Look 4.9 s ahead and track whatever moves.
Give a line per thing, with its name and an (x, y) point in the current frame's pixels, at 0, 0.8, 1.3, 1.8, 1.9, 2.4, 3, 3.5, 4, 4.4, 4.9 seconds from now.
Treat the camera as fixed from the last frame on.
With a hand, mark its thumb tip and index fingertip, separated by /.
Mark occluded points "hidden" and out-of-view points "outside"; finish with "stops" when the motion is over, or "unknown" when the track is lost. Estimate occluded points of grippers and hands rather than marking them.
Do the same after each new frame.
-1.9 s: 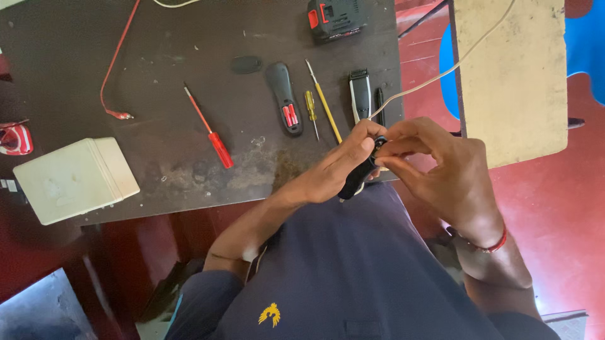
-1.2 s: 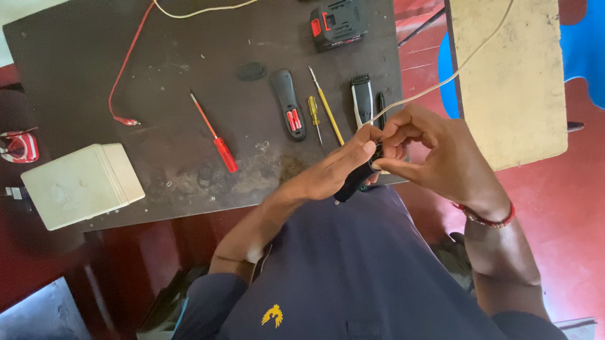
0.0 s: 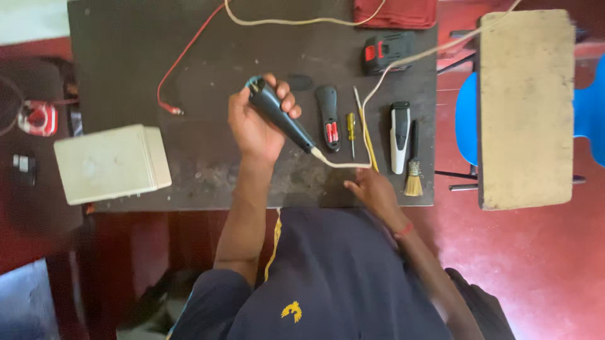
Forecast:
black corded hair trimmer: (280, 115) (297, 90) (294, 89) (310, 107) (328, 117) (343, 174) (333, 158) (337, 168) (342, 159) (345, 149) (347, 148)
long yellow screwdriver with green handle: (369, 144) (369, 144) (369, 146) (384, 213) (395, 223) (461, 265) (467, 302) (415, 259) (397, 254) (402, 260) (409, 263)
left hand: (243, 92)/(269, 85) (274, 49)/(298, 53) (269, 41)/(303, 47) (283, 78)/(306, 78) (299, 87)/(320, 87) (314, 154)/(340, 149) (308, 141)/(335, 136) (322, 147)/(348, 147) (330, 151)/(359, 158) (331, 149)/(360, 154) (330, 141)/(359, 152)
right hand: (346, 184)/(359, 178) (366, 160)/(381, 151) (363, 166)/(374, 157) (388, 226)/(394, 215) (392, 231)/(399, 220) (467, 302)/(468, 289) (493, 325)/(482, 309) (430, 301)/(437, 279) (429, 337)/(437, 312) outside/(449, 324) outside/(457, 333)

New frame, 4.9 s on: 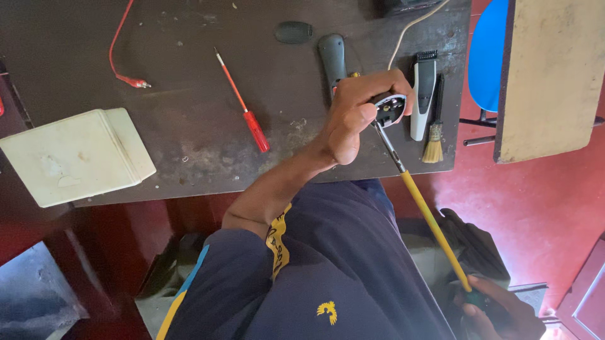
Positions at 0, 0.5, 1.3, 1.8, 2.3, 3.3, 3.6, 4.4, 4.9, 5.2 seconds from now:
black corded hair trimmer: (388, 110) (380, 112) (377, 123) (380, 120) (383, 119) (389, 115) (394, 121) stops
long yellow screwdriver with green handle: (432, 223) (423, 226) (409, 238) (417, 238) (424, 241) (429, 241) (436, 247) (437, 248) (435, 247) (431, 247)
left hand: (369, 105)/(398, 112) (367, 121)/(395, 112) (354, 121)/(388, 121) (368, 126)/(392, 122) (370, 119)/(394, 122) (377, 119)/(396, 121) (382, 126)/(394, 124) (382, 115)/(398, 125) (383, 118)/(402, 127) (383, 118)/(404, 126)
right hand: (469, 307)/(475, 281) (461, 304)/(463, 276) (450, 320)/(457, 298) (459, 320)/(466, 298) (467, 326)/(472, 301) (481, 329)/(478, 303) outside/(490, 311) (499, 339)/(490, 311) (493, 336)/(485, 309) (487, 335)/(478, 307)

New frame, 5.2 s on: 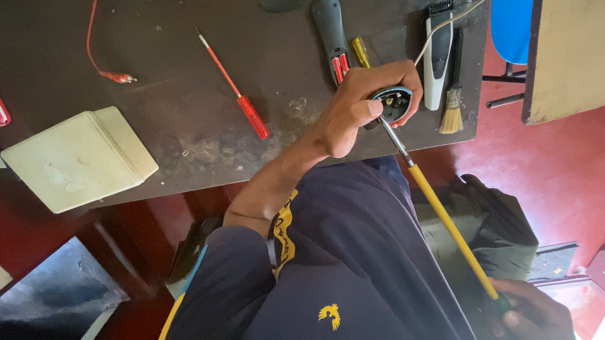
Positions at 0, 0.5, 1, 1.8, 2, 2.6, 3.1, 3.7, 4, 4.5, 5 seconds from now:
black corded hair trimmer: (392, 104) (390, 104) (390, 97) (382, 93) (380, 92) (376, 94) (377, 96) (383, 97) (386, 97) (382, 93) (379, 90)
long yellow screwdriver with green handle: (448, 225) (442, 224) (440, 220) (442, 210) (439, 210) (434, 205) (428, 201) (428, 199) (423, 199) (419, 199) (418, 198)
left hand: (376, 106)/(405, 109) (371, 99)/(399, 107) (376, 87)/(394, 105) (363, 72)/(389, 101) (364, 73)/(388, 97) (362, 76)/(384, 95) (363, 76)/(385, 96) (369, 75)/(387, 97) (371, 74)/(388, 97) (369, 69)/(387, 95) (363, 65)/(384, 94)
right hand: (507, 314)/(498, 285) (499, 320)/(497, 288) (485, 310)/(491, 291) (486, 292)/(487, 271) (468, 292)/(499, 274) (474, 279)/(482, 265) (468, 272)/(462, 262) (458, 274)/(468, 259) (464, 263)/(453, 258) (442, 271)/(451, 259) (438, 265)/(453, 255)

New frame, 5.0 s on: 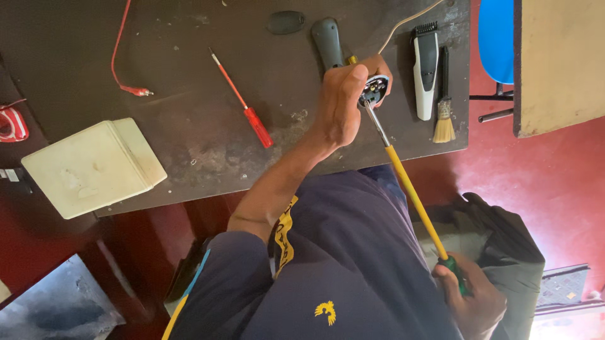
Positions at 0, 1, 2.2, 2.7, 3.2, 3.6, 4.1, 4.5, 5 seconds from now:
right hand: (438, 267)/(452, 257) (436, 279)/(444, 265) (451, 268)/(462, 260) (436, 273)/(447, 255) (472, 263)/(443, 260) (460, 258)/(451, 251) (451, 264)/(457, 254) (444, 267)/(459, 256) (445, 273)/(451, 265)

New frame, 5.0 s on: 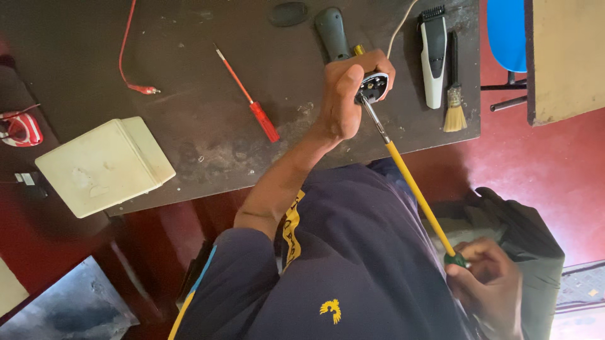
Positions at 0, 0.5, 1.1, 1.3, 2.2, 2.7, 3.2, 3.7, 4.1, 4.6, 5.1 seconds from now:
black corded hair trimmer: (372, 88) (376, 89) (369, 85) (366, 85) (363, 89) (368, 94) (372, 102) (366, 113) (350, 117) (354, 138) (353, 146)
long yellow screwdriver with green handle: (420, 196) (420, 196) (418, 189) (412, 189) (410, 195) (419, 192) (443, 200) (504, 173) (478, 195) (471, 233) (468, 238)
left hand: (355, 65)/(381, 91) (356, 69)/(384, 90) (351, 64)/(378, 90) (349, 63)/(375, 88) (343, 66)/(373, 94) (349, 72)/(378, 98) (360, 76)/(397, 96) (344, 74)/(379, 85) (331, 72)/(368, 117) (374, 101)/(361, 150) (380, 119)/(359, 158)
right hand: (453, 269)/(459, 260) (466, 251)/(441, 265) (451, 247)/(460, 236) (458, 255)/(440, 251) (453, 255)/(431, 252) (439, 250)/(448, 246) (488, 284)/(469, 257) (520, 279)/(510, 246) (519, 281)/(509, 254) (528, 300)/(524, 272) (527, 298)/(524, 272)

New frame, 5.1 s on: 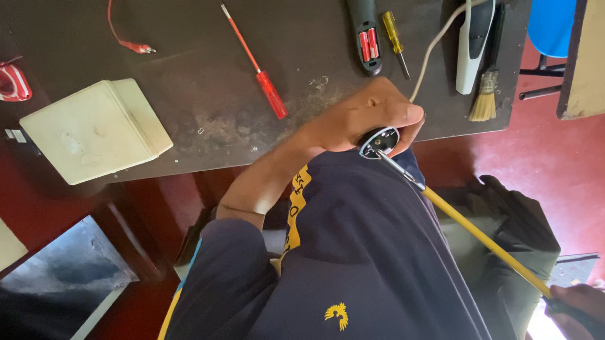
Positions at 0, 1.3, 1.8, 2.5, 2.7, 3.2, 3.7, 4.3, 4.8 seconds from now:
black corded hair trimmer: (378, 142) (387, 133) (392, 133) (387, 134) (385, 134) (385, 122) (386, 118) (376, 111) (375, 105)
long yellow screwdriver with green handle: (480, 235) (481, 239) (478, 235) (480, 233) (477, 231) (473, 217) (469, 213) (456, 203) (468, 196)
left hand: (416, 113)/(382, 155) (414, 108)/(387, 148) (423, 112)/(389, 149) (420, 114)/(390, 144) (418, 115)/(387, 144) (417, 97)/(388, 135) (415, 94)/(386, 129) (405, 88)/(379, 123) (402, 79)/(384, 117)
right hand: (536, 301)/(536, 275) (533, 298)/(530, 275) (539, 300)/(530, 277) (551, 300)/(528, 275) (564, 305)/(530, 280) (540, 294)/(548, 276) (539, 284)/(536, 275) (527, 264)/(504, 271) (502, 254)/(529, 241)

